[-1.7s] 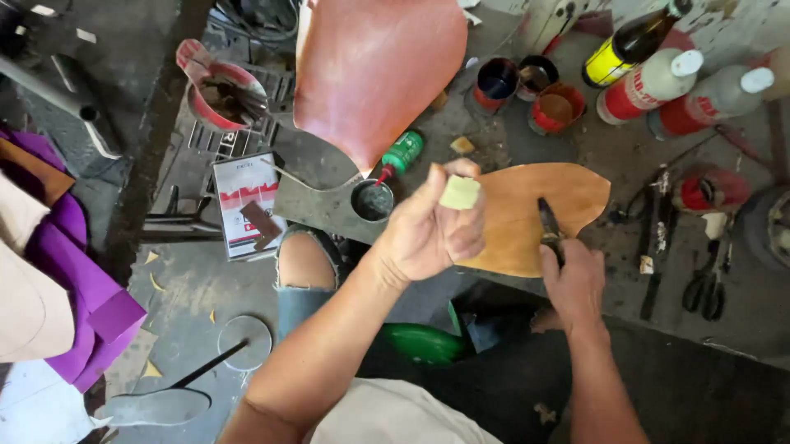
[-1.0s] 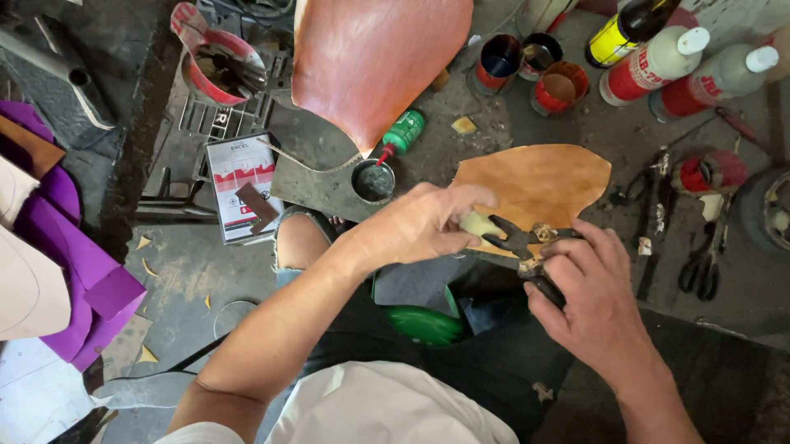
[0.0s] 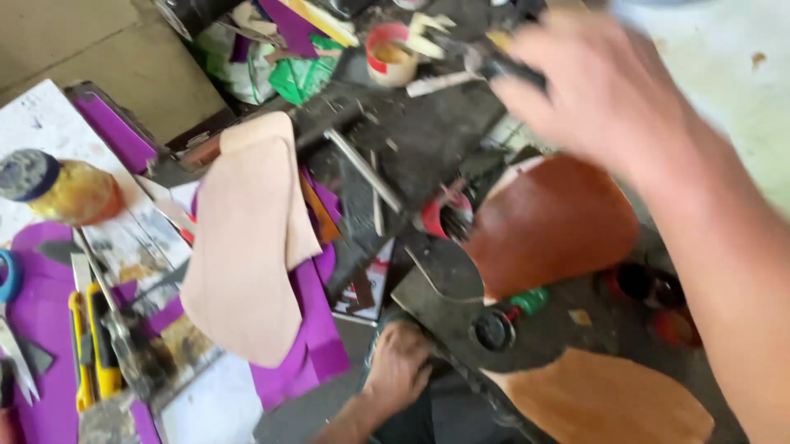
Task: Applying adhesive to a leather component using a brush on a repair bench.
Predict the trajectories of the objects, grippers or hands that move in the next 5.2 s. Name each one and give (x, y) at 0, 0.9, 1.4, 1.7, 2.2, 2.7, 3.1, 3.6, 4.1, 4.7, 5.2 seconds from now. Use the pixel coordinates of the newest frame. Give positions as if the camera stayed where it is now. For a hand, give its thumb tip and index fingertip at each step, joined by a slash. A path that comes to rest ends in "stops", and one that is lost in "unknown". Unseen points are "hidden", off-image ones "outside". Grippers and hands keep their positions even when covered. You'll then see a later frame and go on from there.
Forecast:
small yellow sponge: (427, 35) hidden hidden outside (548, 178) (629, 340) (562, 353) (530, 355) (573, 348) (530, 356) (558, 382)
black-handled pliers: (488, 60) (391, 17) (386, 17) outside (603, 213) (638, 381) (575, 394) (546, 393) (583, 385) (537, 395) (560, 423)
tan leather piece: (605, 400) (605, 400) (605, 400) (605, 400) (605, 400) (706, 377) (719, 394) (709, 394) (714, 396) (723, 402) (717, 399)
left hand: (431, 372)/(432, 351) (428, 328)/(431, 326) (429, 331)/(432, 326) (430, 332)/(433, 321) (449, 341)/(446, 332) (498, 352)/(497, 332) (499, 360)/(502, 343) (493, 354)/(497, 342) (497, 353)/(501, 344) (492, 351)/(501, 341) (499, 356)/(499, 344)
right hand: (503, 79)/(540, 79) (407, 23)/(414, 13) (410, 25)/(420, 19) outside/(441, 7) (632, 237)/(626, 251) (626, 395)/(641, 398) (563, 414)/(579, 413) (535, 412)/(550, 410) (572, 399)/(586, 402) (526, 415)/(539, 414) (546, 438)/(558, 442)

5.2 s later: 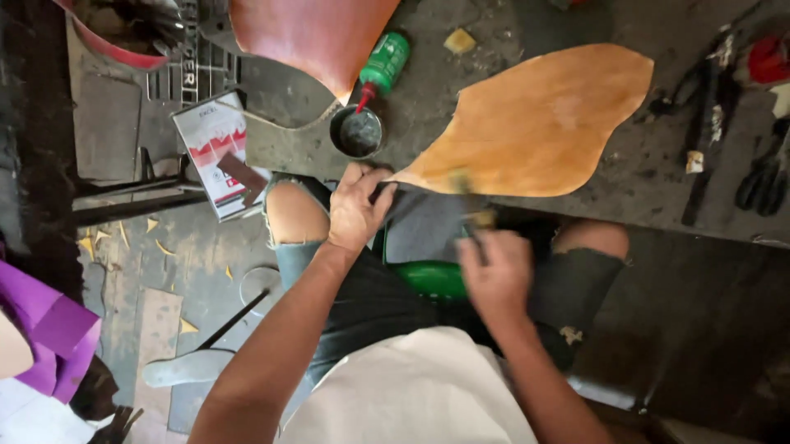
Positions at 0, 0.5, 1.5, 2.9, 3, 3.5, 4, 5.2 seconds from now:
small yellow sponge: (462, 183) (471, 191) (444, 189) (605, 141) (575, 168) (592, 164) (612, 167) (532, 191)
black-handled pliers: (474, 222) (483, 231) (464, 224) (613, 188) (587, 211) (607, 207) (615, 216) (551, 228)
right hand: (463, 242)/(477, 240) (471, 252)/(487, 250) (452, 248)/(468, 246) (597, 207)/(617, 208) (577, 231)/(596, 231) (599, 226)/(617, 228) (601, 234)/(617, 236) (539, 252)/(553, 249)

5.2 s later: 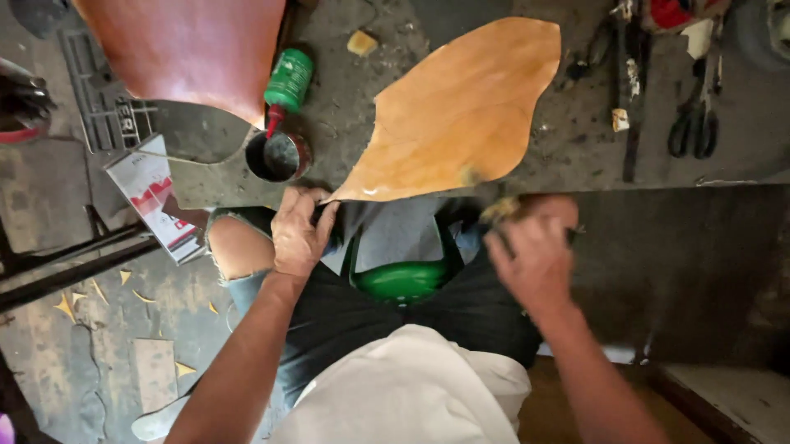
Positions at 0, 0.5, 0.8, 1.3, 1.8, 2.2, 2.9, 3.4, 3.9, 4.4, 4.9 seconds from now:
small yellow sponge: (472, 178) (492, 162) (401, 209) (479, 152) (526, 125) (497, 137) (568, 187) (596, 189) (635, 195) outside (631, 137)
black-handled pliers: (497, 211) (515, 205) (436, 234) (501, 185) (532, 175) (510, 180) (571, 233) (589, 234) (609, 250) (764, 260) (674, 259)
left hand: (338, 201)/(328, 195) (336, 206)/(327, 202) (335, 203)/(326, 200) (334, 207)/(328, 208) (332, 206)/(327, 211) (334, 208)/(326, 209) (454, 187)/(436, 142) (519, 251)/(550, 229) (525, 191)/(487, 216) (648, 159)/(646, 148) (759, 200)/(726, 173)
right hand: (490, 237)/(503, 232) (502, 218)/(518, 223) (435, 259)/(448, 249) (497, 205)/(518, 205) (513, 194)/(531, 189) (494, 203)/(509, 198) (556, 255)/(572, 252) (573, 258)/(580, 255) (631, 270)/(599, 272) (734, 271)/(747, 275) (652, 266)/(670, 268)

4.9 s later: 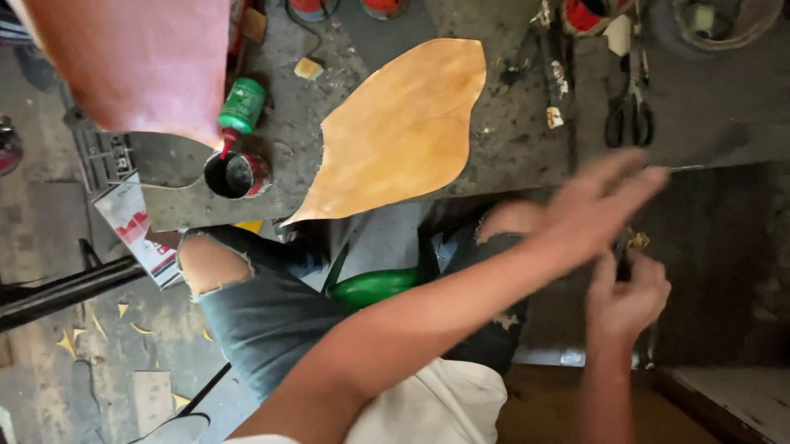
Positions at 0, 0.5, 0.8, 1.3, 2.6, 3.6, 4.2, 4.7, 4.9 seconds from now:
small yellow sponge: (566, 131) (443, 99) (482, 71) (467, 89) (492, 115) (601, 166) (592, 69) (553, 92) (560, 83)
black-handled pliers: (628, 247) (462, 139) (496, 111) (490, 128) (502, 166) (561, 215) (602, 125) (568, 135) (578, 126)
tan leather piece: (397, 133) (397, 133) (408, 133) (409, 132) (400, 147) (492, 140) (478, 117) stops
left hand: (658, 174)/(648, 156) (338, 244)/(336, 236) (308, 226)/(315, 230) (302, 215)/(310, 223) (305, 184)/(329, 161) (444, 115)/(453, 67) (422, 193)/(427, 144) (402, 202)/(395, 167) (400, 196)/(392, 165)
right hand: (608, 256)/(627, 256) (447, 163)/(475, 150) (484, 134)/(501, 137) (483, 149)/(500, 152) (496, 189)/(503, 184) (567, 229)/(556, 228) (581, 149)/(602, 143) (554, 160)/(569, 154) (568, 155)/(586, 153)

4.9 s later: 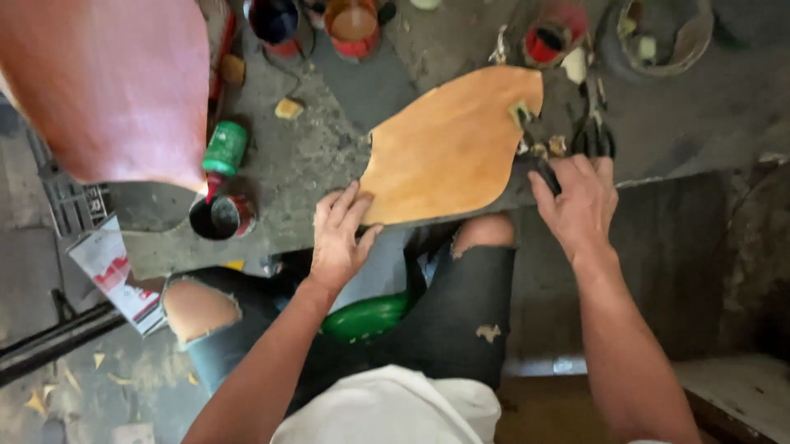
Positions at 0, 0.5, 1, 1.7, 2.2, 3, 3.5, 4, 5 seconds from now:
small yellow sponge: (520, 112) (496, 111) (502, 104) (450, 96) (440, 91) (419, 111) (418, 139) (456, 125) (376, 162)
black-handled pliers: (541, 150) (517, 145) (512, 137) (470, 130) (457, 126) (443, 144) (451, 165) (480, 158) (414, 182)
right hand: (535, 178)/(551, 174) (505, 177)/(523, 168) (503, 156)/(515, 164) (463, 156)/(479, 146) (449, 153)/(466, 146) (435, 160)/(454, 161) (442, 183)/(454, 176) (472, 179)/(483, 171) (420, 207)/(424, 193)

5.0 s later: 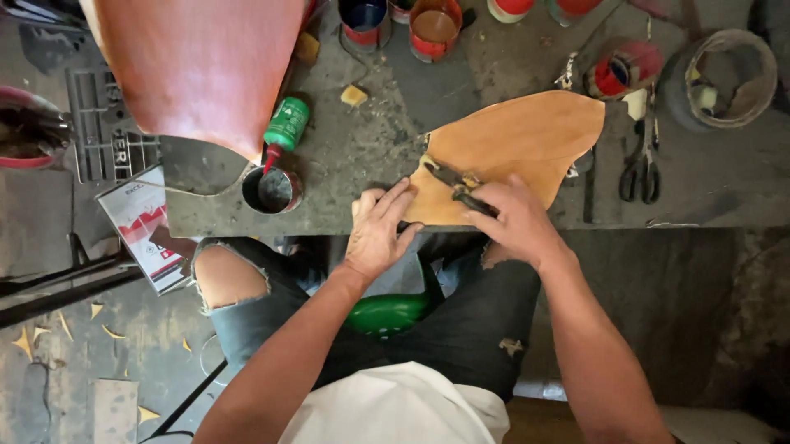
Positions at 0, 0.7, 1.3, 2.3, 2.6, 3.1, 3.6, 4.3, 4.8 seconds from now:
small yellow sponge: (428, 162) (519, 148) (437, 211) (396, 217) (465, 97) (442, 34) (438, 29) (450, 21) (414, 151)
black-handled pliers: (463, 187) (539, 187) (468, 237) (420, 244) (500, 138) (464, 29) (464, 21) (490, 50) (441, 186)
tan leather piece: (504, 158) (495, 161) (445, 169) (453, 167) (446, 169) (451, 165) stops
left hand: (418, 228)/(413, 191) (406, 228)/(413, 191) (362, 236)/(361, 213) (334, 231)/(342, 223) (335, 227)/(343, 219) (260, 277)/(260, 268) (265, 265)/(267, 258) (264, 259)/(271, 249) (271, 257)/(266, 256)
right hand: (464, 213)/(471, 200) (524, 210)/(541, 211) (459, 262)/(470, 257) (420, 275)/(432, 266) (488, 164)/(510, 156) (466, 42)/(469, 10) (465, 36)/(468, 8) (506, 66)/(504, 79) (440, 207)/(448, 201)

